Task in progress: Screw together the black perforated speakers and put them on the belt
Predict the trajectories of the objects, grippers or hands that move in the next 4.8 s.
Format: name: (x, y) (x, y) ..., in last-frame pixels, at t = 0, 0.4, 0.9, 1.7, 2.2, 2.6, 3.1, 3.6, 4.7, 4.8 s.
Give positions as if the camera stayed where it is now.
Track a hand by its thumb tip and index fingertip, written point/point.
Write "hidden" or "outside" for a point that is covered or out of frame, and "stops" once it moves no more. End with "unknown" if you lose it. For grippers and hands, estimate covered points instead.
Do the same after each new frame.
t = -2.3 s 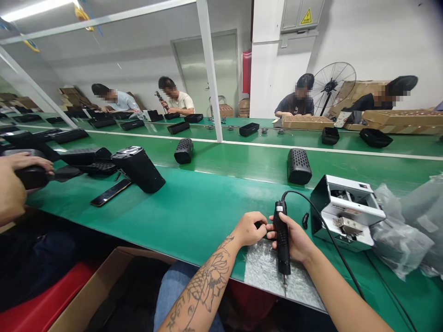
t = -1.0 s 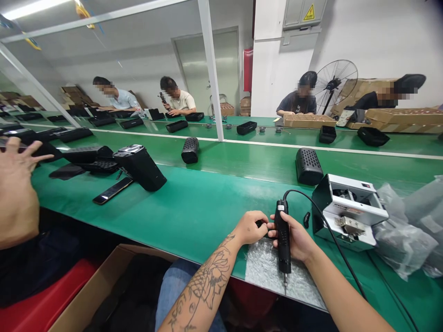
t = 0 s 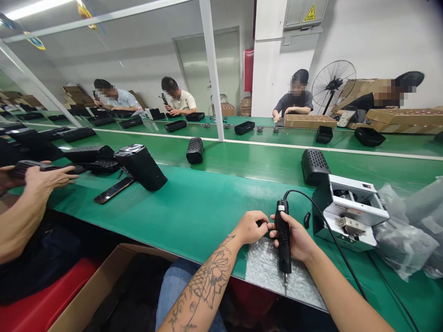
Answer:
left hand: (264, 225)/(270, 227) (265, 225)/(269, 227) (265, 226)/(269, 227) (265, 226)/(269, 227) (265, 226)/(269, 227) (265, 227)/(270, 227) (265, 226)/(270, 227) (265, 226)/(270, 226) (236, 190)/(233, 179) (229, 183)/(221, 173)

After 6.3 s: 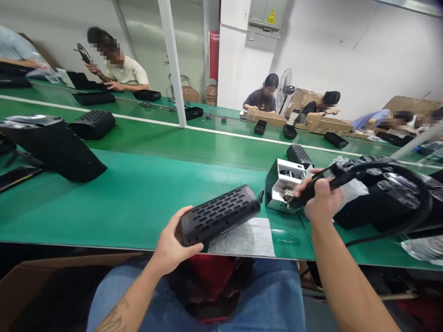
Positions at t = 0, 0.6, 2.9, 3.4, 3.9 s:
black perforated speaker: (220, 215) (245, 231) (246, 229) (243, 233) (242, 229)
black corded electric screwdriver: (324, 183) (332, 191) (323, 182) (320, 180) (322, 218)
left hand: (203, 241)/(193, 207) (224, 260)/(222, 217) (227, 257)/(223, 219) stops
right hand: (319, 178)/(310, 173) (359, 191)/(327, 180) (329, 177)/(314, 178) (325, 170)/(313, 174) (363, 199)/(334, 187)

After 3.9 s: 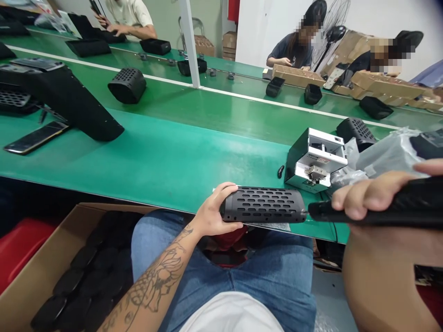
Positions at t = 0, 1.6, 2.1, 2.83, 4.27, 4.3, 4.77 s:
black perforated speaker: (264, 205) (263, 205) (263, 205) (253, 205) (253, 202) (252, 204) (264, 213)
black corded electric screwdriver: (381, 205) hidden (376, 157) (283, 205) (360, 181) (374, 172) (371, 159)
left hand: (241, 226)/(238, 188) (242, 227)/(239, 191) (242, 226)/(238, 190) (243, 228)/(238, 190) (245, 231)/(230, 202) (245, 233)/(229, 205) (269, 257)/(293, 253)

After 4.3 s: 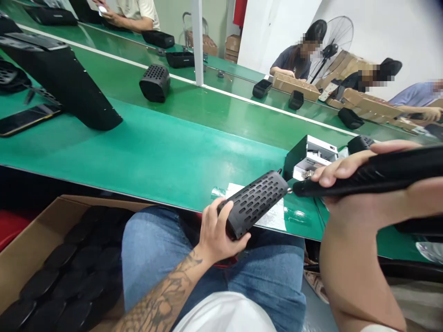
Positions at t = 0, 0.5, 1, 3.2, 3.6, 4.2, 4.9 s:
black perforated speaker: (253, 203) (265, 212) (256, 200) (263, 201) (262, 203) (258, 203) (257, 203)
black corded electric screwdriver: (374, 175) (365, 167) (406, 218) (376, 167) (388, 215) (347, 203) (336, 204)
left hand: (245, 231)/(232, 203) (268, 254)/(292, 251) (276, 220)/(272, 187) (277, 195)/(271, 186) (259, 180)/(254, 177) (258, 179)/(253, 178) (256, 177)/(252, 180)
right hand: outside/(377, 151) (399, 164)/(361, 158) outside/(415, 195) (399, 159)/(362, 160) outside/(401, 178) (368, 227)/(307, 194) (367, 236)/(301, 197)

